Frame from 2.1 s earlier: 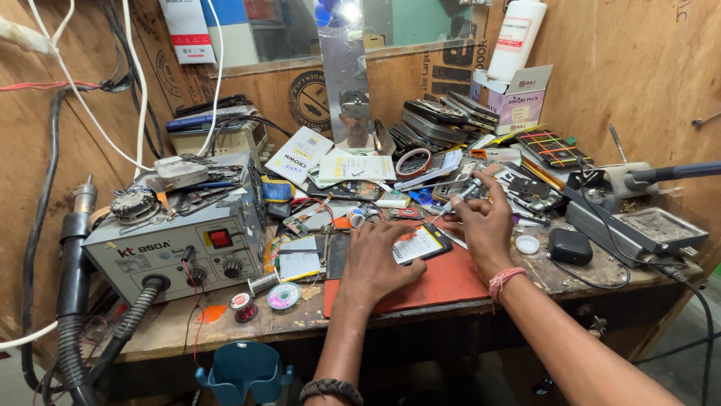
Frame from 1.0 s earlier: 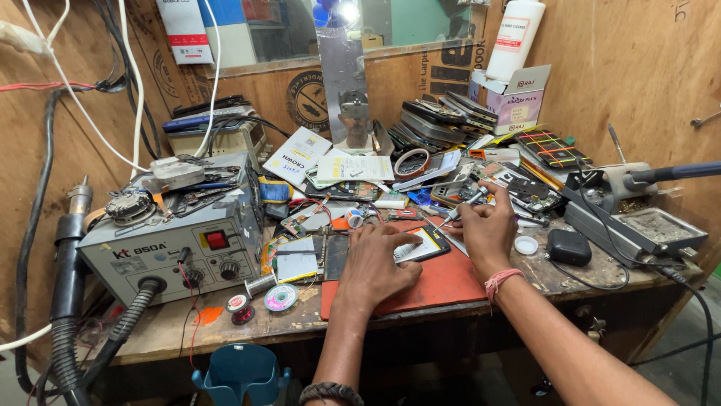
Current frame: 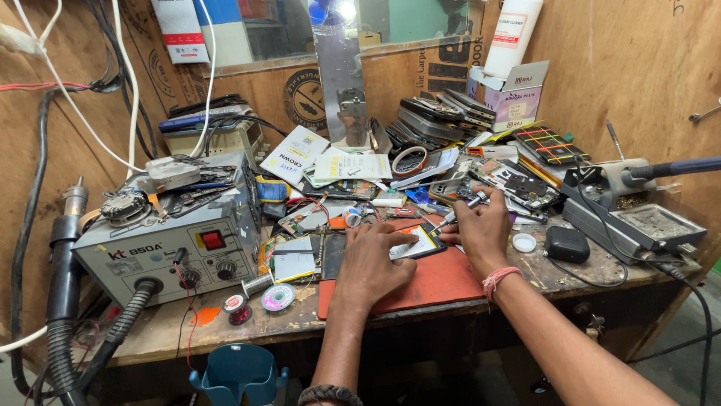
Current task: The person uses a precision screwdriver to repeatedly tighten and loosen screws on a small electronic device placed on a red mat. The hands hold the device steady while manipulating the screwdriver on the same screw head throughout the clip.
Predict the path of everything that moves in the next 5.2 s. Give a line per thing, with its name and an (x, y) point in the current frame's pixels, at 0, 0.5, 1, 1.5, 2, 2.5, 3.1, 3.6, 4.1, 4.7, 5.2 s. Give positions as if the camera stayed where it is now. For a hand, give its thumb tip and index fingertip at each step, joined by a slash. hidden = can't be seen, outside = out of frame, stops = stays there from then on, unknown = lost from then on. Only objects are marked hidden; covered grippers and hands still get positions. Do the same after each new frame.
left hand: (405, 263)/(411, 240) (401, 253)/(412, 239) (408, 261)/(411, 238) (400, 256)/(410, 237) (398, 255)/(410, 240) (401, 254)/(411, 240) (400, 254)/(410, 241) (413, 254)/(422, 222) (416, 257)/(426, 230) (412, 259)/(419, 228) (414, 260)/(419, 228)
right hand: (456, 203)/(472, 188) (468, 201)/(478, 182) (459, 203)/(483, 178) (462, 203)/(485, 183) (462, 207)/(477, 186) (459, 208)/(476, 187) (461, 208)/(478, 186) (461, 208)/(476, 187) (466, 202)/(492, 181) (450, 207)/(474, 176) (453, 208)/(476, 180)

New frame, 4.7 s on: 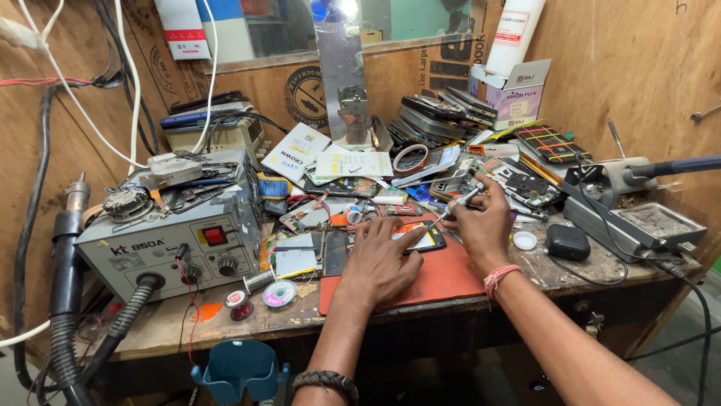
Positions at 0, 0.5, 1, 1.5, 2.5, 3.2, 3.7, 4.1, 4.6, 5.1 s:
silver precision screwdriver: (456, 203) (455, 207) (457, 205) (458, 196) (434, 196) (438, 200) (439, 201) (441, 199) (438, 198) (436, 192)
left hand: (414, 256)/(420, 226) (415, 257)/(421, 226) (414, 257)/(421, 226) (416, 258)/(424, 228) (416, 254)/(420, 233) (415, 254)/(418, 233) (410, 247)/(401, 217) (410, 252)/(399, 211) (410, 254)/(398, 215) (409, 255)/(398, 219)
right hand: (451, 205)/(476, 174) (455, 206)/(477, 178) (455, 205)/(476, 175) (448, 203)/(465, 166) (426, 203)/(426, 167) (438, 199)/(435, 167) (438, 195)/(438, 164) (444, 196)/(440, 161) (432, 195)/(442, 161) (429, 201)/(434, 166)

